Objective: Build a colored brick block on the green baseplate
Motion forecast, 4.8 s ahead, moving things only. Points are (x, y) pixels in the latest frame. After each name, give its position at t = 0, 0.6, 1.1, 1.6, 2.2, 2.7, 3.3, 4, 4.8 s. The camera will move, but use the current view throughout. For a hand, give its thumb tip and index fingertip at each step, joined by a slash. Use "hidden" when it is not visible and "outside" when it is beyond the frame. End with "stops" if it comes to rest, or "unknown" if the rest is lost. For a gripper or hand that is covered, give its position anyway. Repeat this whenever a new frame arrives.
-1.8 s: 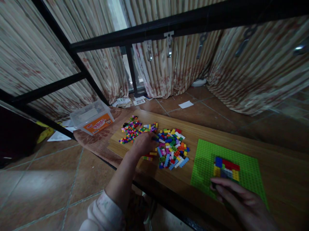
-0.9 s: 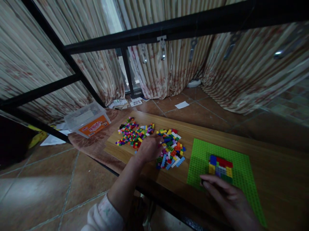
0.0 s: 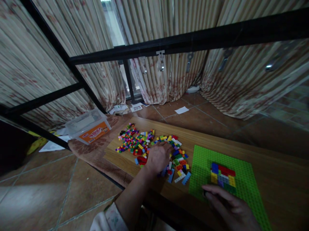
small black brick: (204, 192) (205, 193) (207, 190) (210, 189) (210, 189) (210, 188) (228, 177) (222, 171) (223, 170)
left hand: (170, 150)/(173, 148) (153, 147)/(159, 148) (159, 144)/(163, 144) (160, 144)/(163, 143) (160, 142)/(161, 143) (162, 144)/(162, 147) (163, 138)/(163, 139) (172, 143)/(173, 145) (174, 145)/(175, 146)
right hand: (207, 196)/(202, 191) (207, 196)/(203, 190) (210, 193)/(205, 187) (210, 194)/(206, 185) (211, 193)/(205, 185) (210, 194)/(208, 186) (229, 176)/(224, 170) (225, 173)/(222, 175) (228, 169)/(227, 162)

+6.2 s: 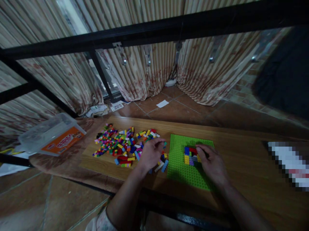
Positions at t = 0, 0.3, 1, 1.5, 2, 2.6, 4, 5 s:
small yellow brick: hidden hidden hidden hidden (194, 160) (199, 152) (194, 153) (194, 153)
left hand: (162, 144)/(166, 141) (136, 141)/(139, 140) (134, 137)/(138, 134) (149, 139)/(150, 138) (197, 161)/(195, 163) (187, 156)/(187, 156) (187, 161)/(187, 155) (187, 163)/(187, 155)
right hand: (197, 149)/(194, 147) (195, 150)/(194, 148) (195, 152)/(194, 149) (200, 149)/(198, 144) (195, 167)/(192, 161) (198, 155)/(197, 152) (198, 150)/(196, 146) (200, 149)/(195, 146)

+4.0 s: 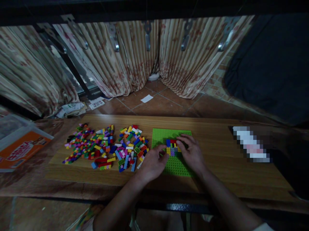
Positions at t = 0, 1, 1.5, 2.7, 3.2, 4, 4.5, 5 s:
small lilac brick: hidden hidden hidden hidden (169, 150) (177, 146) stops
left hand: (168, 154)/(169, 148) (168, 156)/(169, 148) (130, 139)/(134, 138) (124, 138)/(125, 139) (170, 151)/(168, 151) (169, 149)/(168, 149) stops
right hand: (178, 141)/(177, 138) (180, 141)/(176, 139) (183, 139)/(179, 140) (185, 137)/(182, 136) (171, 157)/(170, 149) (177, 148)/(176, 143) (177, 148)/(178, 142) (180, 147)/(178, 146)

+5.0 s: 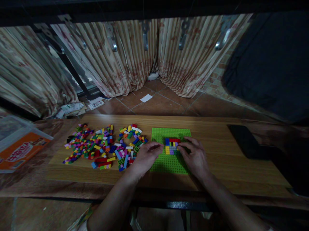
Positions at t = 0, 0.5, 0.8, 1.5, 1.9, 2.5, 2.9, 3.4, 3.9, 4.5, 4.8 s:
small lilac brick: (177, 144) (177, 144) (176, 145) (176, 144) (175, 144) (168, 150) (163, 154) (167, 153) (171, 151) (170, 156) (176, 151)
left hand: (165, 149)/(166, 148) (166, 150)/(167, 150) (166, 149)/(167, 150) (178, 161)/(178, 148) (179, 162)/(177, 148) (178, 162)/(180, 153) (159, 154)/(161, 151) (162, 153)/(163, 153) (170, 148)/(169, 154) (173, 150)/(167, 161) (172, 150)/(170, 160)
right hand: (179, 146)/(178, 145) (179, 146)/(178, 145) (177, 148)/(176, 145) (179, 149)/(177, 145) (179, 149)/(176, 146) (178, 146)/(176, 144) (174, 150)/(171, 148) (175, 150)/(171, 148) (171, 154)/(169, 150) (171, 160)/(168, 153) (178, 155)/(176, 150)

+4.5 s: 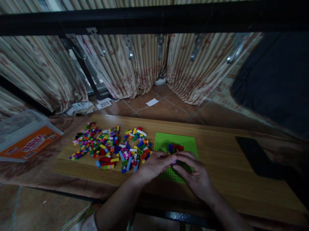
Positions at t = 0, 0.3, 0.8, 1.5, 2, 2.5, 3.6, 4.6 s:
small lilac brick: (174, 162) (180, 158) (180, 151) stops
left hand: (178, 156)/(171, 167) (177, 157)/(174, 167) (171, 155)/(172, 155) (172, 156)/(173, 158) (171, 156)/(173, 158) (171, 157)/(173, 159) (161, 147)/(162, 145) (140, 138)/(141, 140)
right hand: (175, 167)/(172, 159) (182, 163)/(180, 157) (181, 154)/(179, 150) (182, 153)/(182, 148) (183, 153)/(182, 153) (182, 153)/(181, 151) (190, 147)/(188, 145) (157, 177)/(151, 170)

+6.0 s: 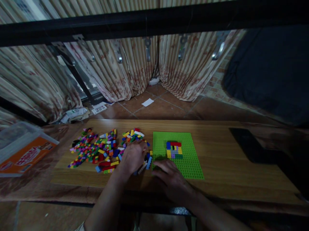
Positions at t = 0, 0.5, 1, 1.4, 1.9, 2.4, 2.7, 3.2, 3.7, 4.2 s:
orange brick: hidden hidden (163, 152) (173, 154) (181, 149) stops
left hand: (144, 151)/(147, 151) (141, 152)/(146, 150) (163, 152)/(163, 144) (172, 154)/(171, 147) (169, 155)/(170, 147) (169, 159)/(172, 149) (169, 159)/(172, 148) (169, 159)/(171, 149) (169, 159)/(171, 149) (148, 147)/(154, 143)
right hand: (159, 178)/(152, 175) (159, 177)/(152, 176) (168, 163)/(167, 151) (176, 158)/(174, 150) (183, 152)/(180, 147) (181, 150)/(179, 146) (182, 147)/(181, 145) (179, 144)/(182, 143) (178, 145)/(180, 144) (190, 139)/(187, 144)

